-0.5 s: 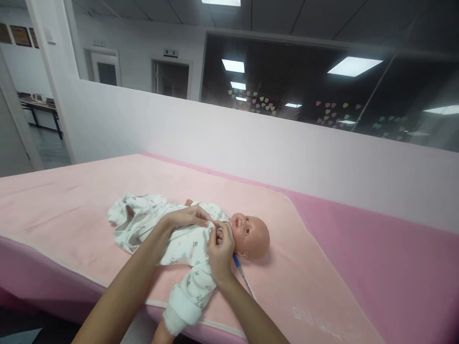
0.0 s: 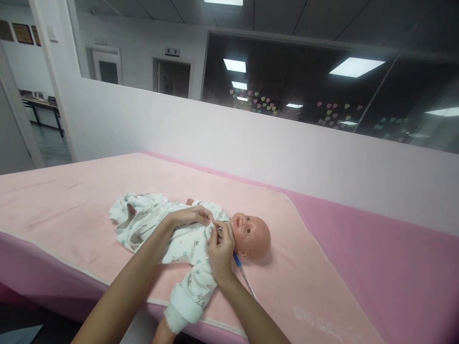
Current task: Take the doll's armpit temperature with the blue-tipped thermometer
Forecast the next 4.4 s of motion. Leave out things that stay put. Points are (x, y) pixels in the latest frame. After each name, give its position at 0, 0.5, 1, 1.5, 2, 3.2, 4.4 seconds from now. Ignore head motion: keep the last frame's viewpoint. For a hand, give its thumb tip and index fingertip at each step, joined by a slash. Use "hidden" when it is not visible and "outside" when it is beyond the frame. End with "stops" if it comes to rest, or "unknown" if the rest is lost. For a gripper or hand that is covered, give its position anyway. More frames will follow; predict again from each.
left hand: (211, 225)/(214, 226) (211, 228)/(215, 225) (211, 227)/(215, 227) (209, 226)/(213, 228) (208, 226)/(211, 229) (211, 224)/(213, 226) (195, 229)/(202, 223)
right hand: (216, 226)/(212, 223) (216, 225)/(213, 222) (217, 225)/(212, 223) (217, 227)/(210, 225) (217, 227)/(210, 227) (217, 227)/(213, 224) (199, 232)/(191, 224)

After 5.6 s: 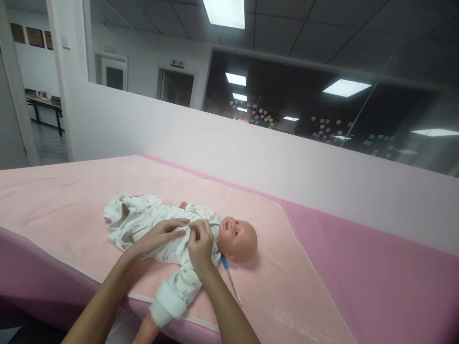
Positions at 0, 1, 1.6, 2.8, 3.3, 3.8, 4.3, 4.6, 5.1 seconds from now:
left hand: (187, 231)/(192, 226) (185, 236)/(191, 230) (184, 234)/(190, 229) (182, 229)/(189, 223) (183, 230)/(190, 223) (167, 235)/(172, 226) (171, 234)/(174, 227) (170, 231)/(173, 230) (170, 233)/(172, 232)
right hand: (196, 227)/(188, 226) (195, 231)/(189, 228) (195, 229)/(190, 226) (189, 233)/(185, 220) (188, 228)/(185, 222) (172, 235)/(170, 229) (173, 231)/(172, 230) (175, 227)/(173, 230) (172, 231)/(172, 232)

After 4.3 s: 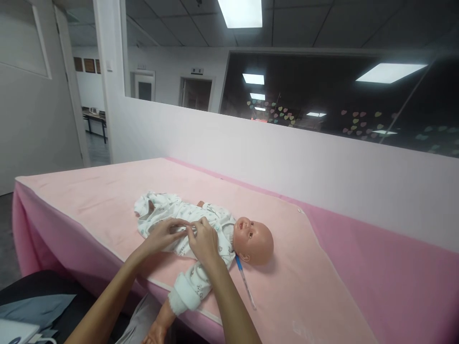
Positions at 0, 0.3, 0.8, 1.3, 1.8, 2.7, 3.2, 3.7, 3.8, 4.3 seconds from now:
blue-tipped thermometer: (245, 281) (245, 281) (245, 281) (245, 281) (245, 281) (245, 281) (247, 278) (268, 220) (262, 210) (243, 194)
white patterned baby onesie: (183, 245) (184, 242) (183, 243) (183, 244) (182, 242) (177, 216) stops
left hand: (188, 231)/(191, 224) (187, 228)/(190, 227) (187, 230)/(189, 229) (188, 231)/(186, 231) (182, 228)/(187, 222) (185, 215)/(190, 213) (205, 202)/(206, 199) (225, 212)/(225, 216) stops
right hand: (190, 228)/(189, 227) (192, 225)/(190, 227) (189, 228)/(190, 229) (189, 228)/(191, 229) (189, 227)/(190, 226) (207, 239)/(205, 230) (261, 289)/(256, 296) (288, 205)/(304, 232) (281, 197)/(299, 222) (248, 188)/(262, 207)

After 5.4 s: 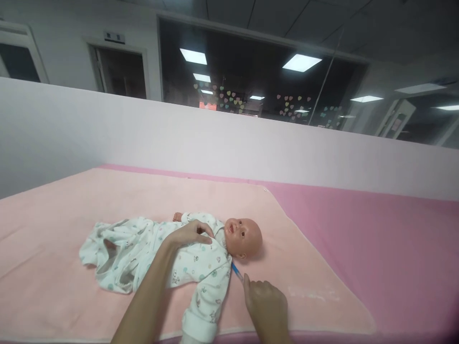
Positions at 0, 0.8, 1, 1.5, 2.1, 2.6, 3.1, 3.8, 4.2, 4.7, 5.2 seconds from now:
white patterned baby onesie: (179, 259) (179, 259) (179, 259) (189, 264) (183, 272) (184, 274) (182, 270) (180, 269) stops
left hand: (212, 242)/(214, 239) (213, 238)/(214, 236) (212, 238)/(211, 236) (209, 234)/(212, 232) (203, 240)/(208, 233) (189, 249)/(189, 246) (191, 240)/(192, 240) (191, 244)/(193, 242) (191, 244)/(193, 242) (192, 244)/(191, 242) (193, 243)/(189, 244)
right hand: (253, 276)/(253, 289) (226, 252)/(227, 246) (225, 248)/(221, 247) (211, 237)/(206, 224) (213, 238)/(207, 235) (213, 241)/(205, 237) (208, 240)/(202, 234) (205, 243)/(200, 242) stops

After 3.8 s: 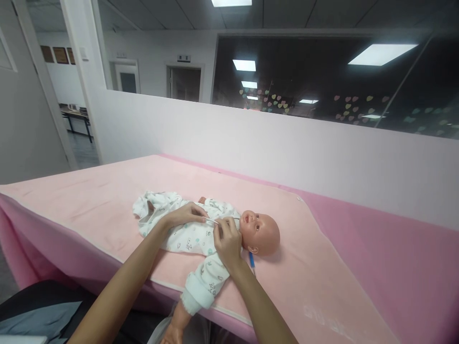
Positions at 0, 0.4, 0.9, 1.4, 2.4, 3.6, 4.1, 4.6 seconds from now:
blue-tipped thermometer: (253, 266) (253, 266) (253, 266) (253, 266) (253, 266) (253, 266) (252, 248) (250, 226)
left hand: (206, 221)/(209, 221) (206, 222)/(209, 221) (207, 222)/(207, 220) (208, 221)/(205, 221) (188, 221)/(193, 220) (193, 217)/(191, 219) (220, 206)/(222, 207) (228, 212)/(230, 214)

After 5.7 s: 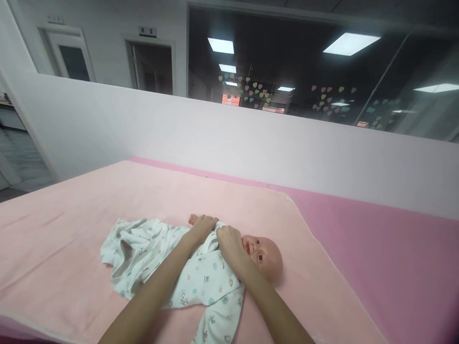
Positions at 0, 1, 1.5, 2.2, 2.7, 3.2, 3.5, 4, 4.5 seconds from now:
left hand: (211, 227)/(219, 221) (210, 230)/(214, 229) stops
right hand: (227, 238)/(221, 240) (272, 240)/(263, 237) (276, 242)/(265, 236) (275, 244)/(265, 237) (277, 243)/(267, 234) (278, 242)/(268, 234) (279, 243)/(269, 234) (281, 242)/(271, 233) (278, 242)/(266, 236)

